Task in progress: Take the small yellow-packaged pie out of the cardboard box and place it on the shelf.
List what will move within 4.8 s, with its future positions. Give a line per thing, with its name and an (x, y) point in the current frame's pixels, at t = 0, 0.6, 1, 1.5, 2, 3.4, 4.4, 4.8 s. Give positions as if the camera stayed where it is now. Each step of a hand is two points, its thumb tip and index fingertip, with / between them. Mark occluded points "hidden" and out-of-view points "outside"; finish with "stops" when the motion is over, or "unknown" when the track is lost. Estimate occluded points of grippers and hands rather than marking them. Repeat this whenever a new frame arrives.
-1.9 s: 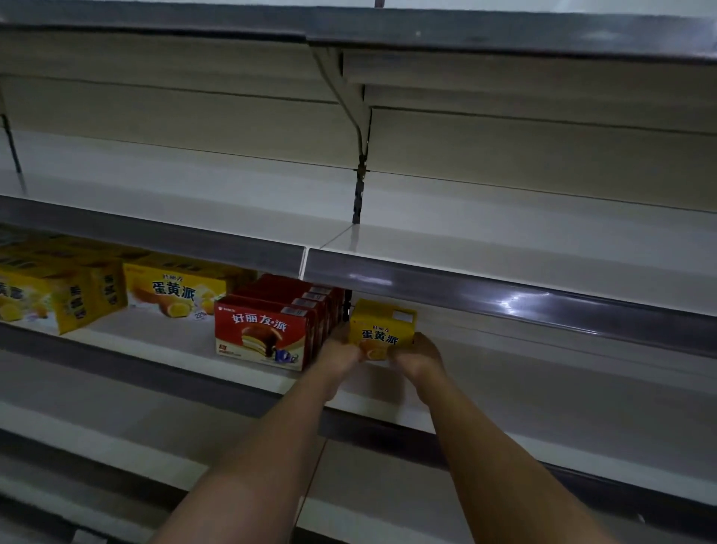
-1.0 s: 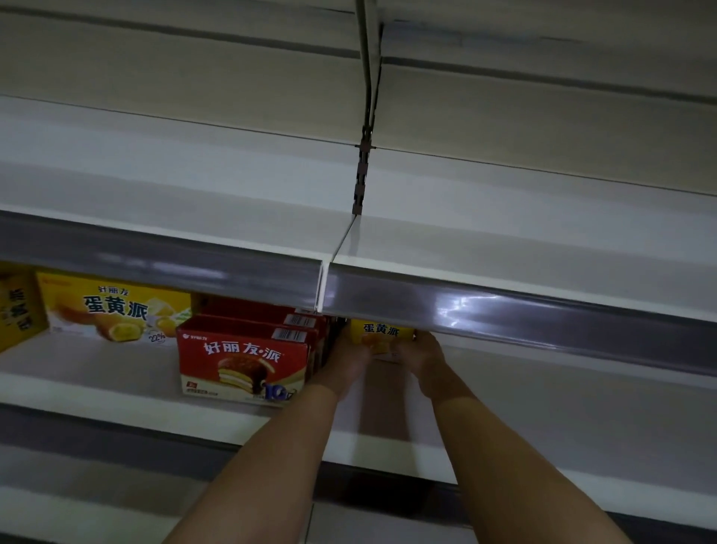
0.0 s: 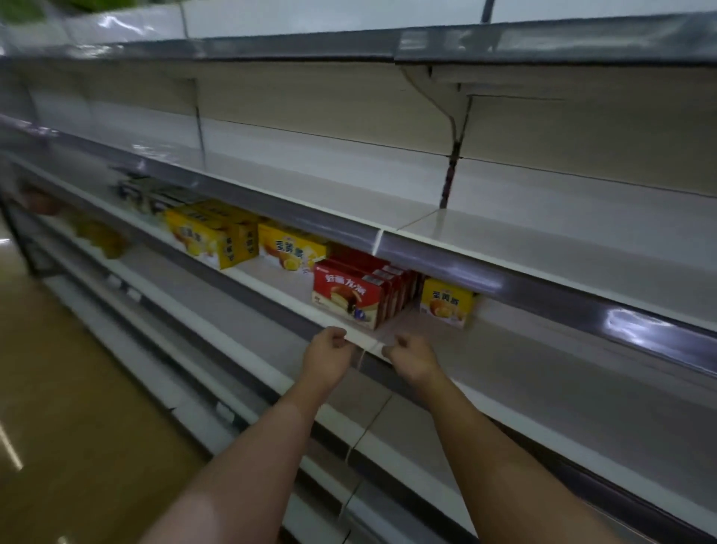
left hand: (348, 344)/(343, 332) outside outside outside outside outside outside outside
right hand: (382, 347)/(390, 335) (99, 505)/(120, 477) outside outside outside outside outside outside

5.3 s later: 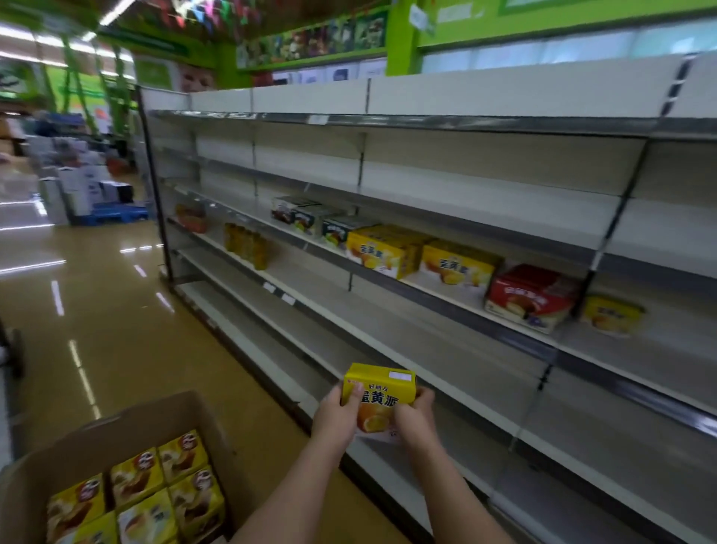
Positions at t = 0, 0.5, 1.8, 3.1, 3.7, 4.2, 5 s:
small yellow egg-yolk pie box: (379, 402) (550, 390) (617, 326) stops
left hand: (361, 380)/(364, 387) (533, 408)/(538, 385) (597, 339)/(598, 328) (579, 332)/(581, 326) (487, 382)/(483, 375) (366, 460)/(360, 451) outside
right hand: (397, 419)/(404, 393) (564, 407)/(572, 387) (614, 339)/(614, 327) (634, 346)/(627, 343) (550, 375)/(542, 367) (431, 424)/(423, 413) outside/(222, 512)

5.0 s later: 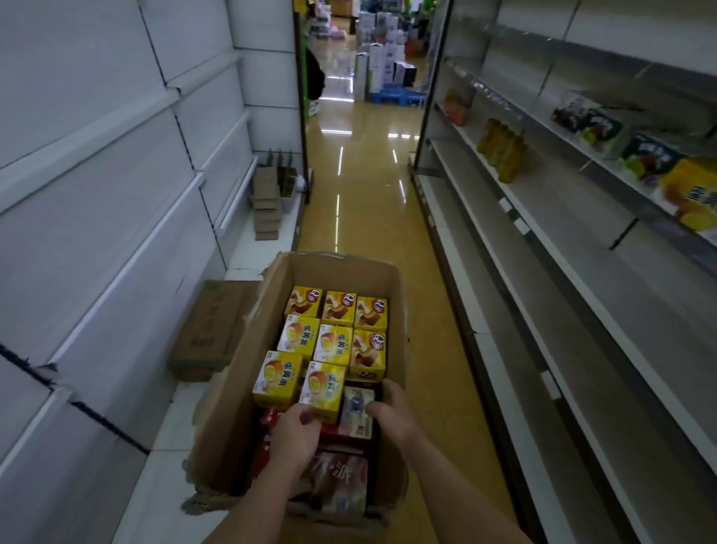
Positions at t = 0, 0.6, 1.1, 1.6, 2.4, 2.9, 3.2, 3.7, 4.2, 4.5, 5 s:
small yellow egg-yolk pie box: (323, 388) (324, 386) (324, 390) (323, 386) (329, 356) (379, 336) (463, 350) outside outside outside outside
left hand: (313, 417)/(322, 412) (323, 390)/(308, 382) (317, 384)/(305, 384) (319, 384)/(312, 388) (318, 310)/(302, 332) (365, 289)/(344, 301) (441, 289)/(432, 303) outside outside outside outside
right hand: (364, 403)/(377, 379) (339, 383)/(355, 361) (330, 388)/(337, 388) (326, 381)/(341, 373) (314, 338)/(356, 317) (378, 353)/(402, 321) (459, 369)/(494, 348) outside outside outside outside

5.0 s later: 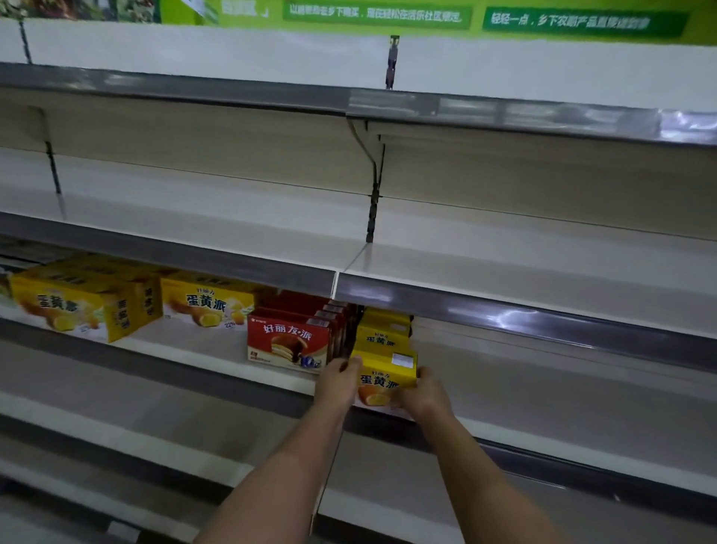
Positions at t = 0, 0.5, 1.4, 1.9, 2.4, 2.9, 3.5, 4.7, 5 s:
small yellow egg-yolk pie box: (383, 378) (378, 360) stops
left hand: (356, 354)/(358, 362) (362, 341)/(357, 337) (353, 347)/(354, 356) (285, 435)/(289, 441) outside unknown
right hand: (392, 395)/(400, 378) (384, 372)/(391, 365) (408, 375)/(409, 391) (359, 426)/(360, 425) outside outside unknown

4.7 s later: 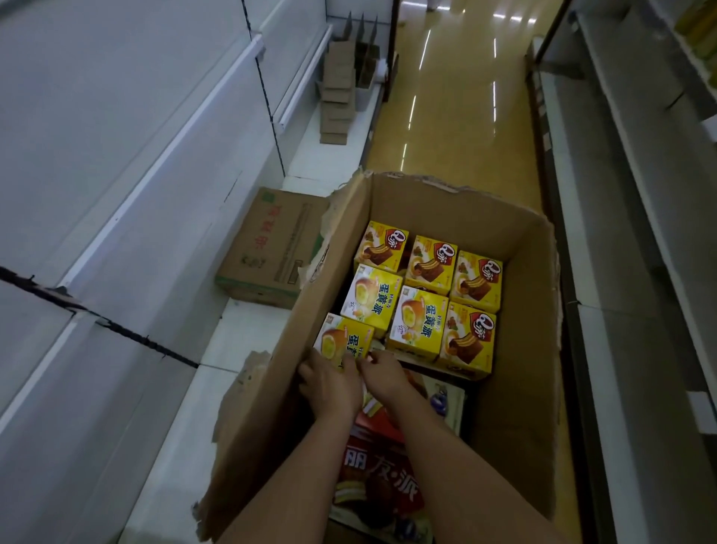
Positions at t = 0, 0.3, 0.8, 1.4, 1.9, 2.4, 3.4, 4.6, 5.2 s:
small yellow egg-yolk pie box: (343, 342) (347, 344) (367, 351) (394, 356) (424, 321) (571, 344) hidden hidden hidden
left hand: (344, 349)/(310, 346) (344, 350)/(313, 351) (362, 352)/(340, 367) (388, 316)/(339, 319) (425, 263)/(406, 303) (645, 291)/(541, 284) unknown
right hand: (356, 355)/(351, 366) (350, 356)/(356, 356) (388, 342)/(397, 344) (411, 354)/(423, 322) (449, 384)/(482, 315) (642, 429)/(674, 355) unknown

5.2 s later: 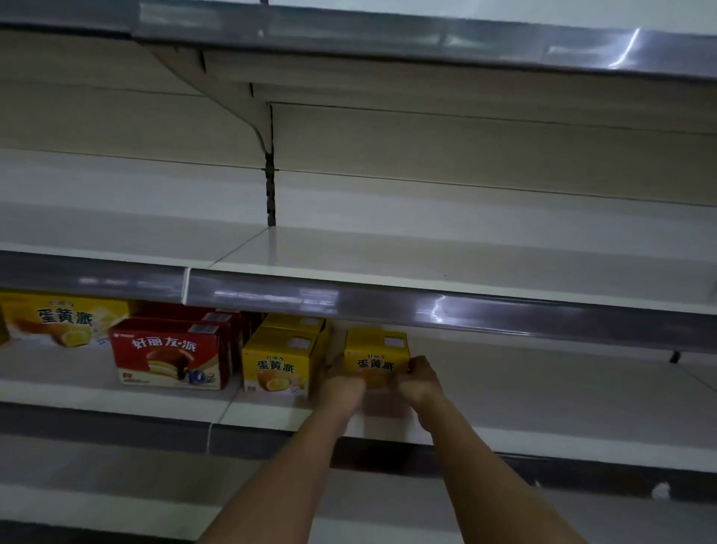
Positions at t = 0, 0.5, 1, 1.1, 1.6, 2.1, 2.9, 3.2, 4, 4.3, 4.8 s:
small yellow egg-yolk pie box: (375, 358) (368, 332) (364, 334) (365, 337) (364, 335) (364, 335) (364, 335) (364, 335) hidden hidden hidden
left hand: (359, 381)/(357, 373) (360, 348)/(342, 331) (365, 339)/(362, 323) (367, 339)/(364, 328) (364, 359)/(360, 357) (333, 399)/(323, 397) outside unknown
right hand: (385, 383)/(397, 370) (376, 351)/(379, 339) (376, 342)/(376, 338) (373, 341)/(375, 334) (394, 371)/(409, 352) (395, 410)/(397, 375) outside unknown

